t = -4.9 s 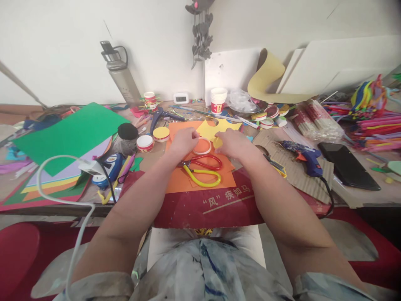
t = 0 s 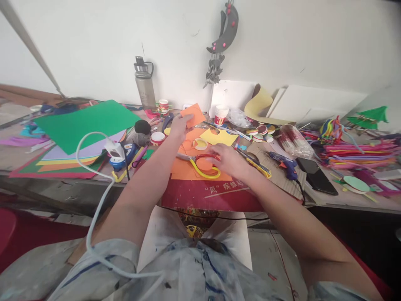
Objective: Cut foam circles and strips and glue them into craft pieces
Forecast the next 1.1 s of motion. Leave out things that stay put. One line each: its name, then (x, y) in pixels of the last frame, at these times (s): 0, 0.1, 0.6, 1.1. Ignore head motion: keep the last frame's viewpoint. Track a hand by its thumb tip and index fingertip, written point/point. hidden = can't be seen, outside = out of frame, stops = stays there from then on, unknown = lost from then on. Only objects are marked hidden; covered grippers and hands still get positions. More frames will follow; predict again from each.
orange foam circle: (204, 164) (204, 163) (209, 142) (201, 144)
small orange foam sheet: (194, 118) (193, 116) (189, 114) (187, 114)
right hand: (206, 158)/(205, 154) (204, 165)/(202, 156) (205, 147)/(209, 138) (205, 160)/(205, 155)

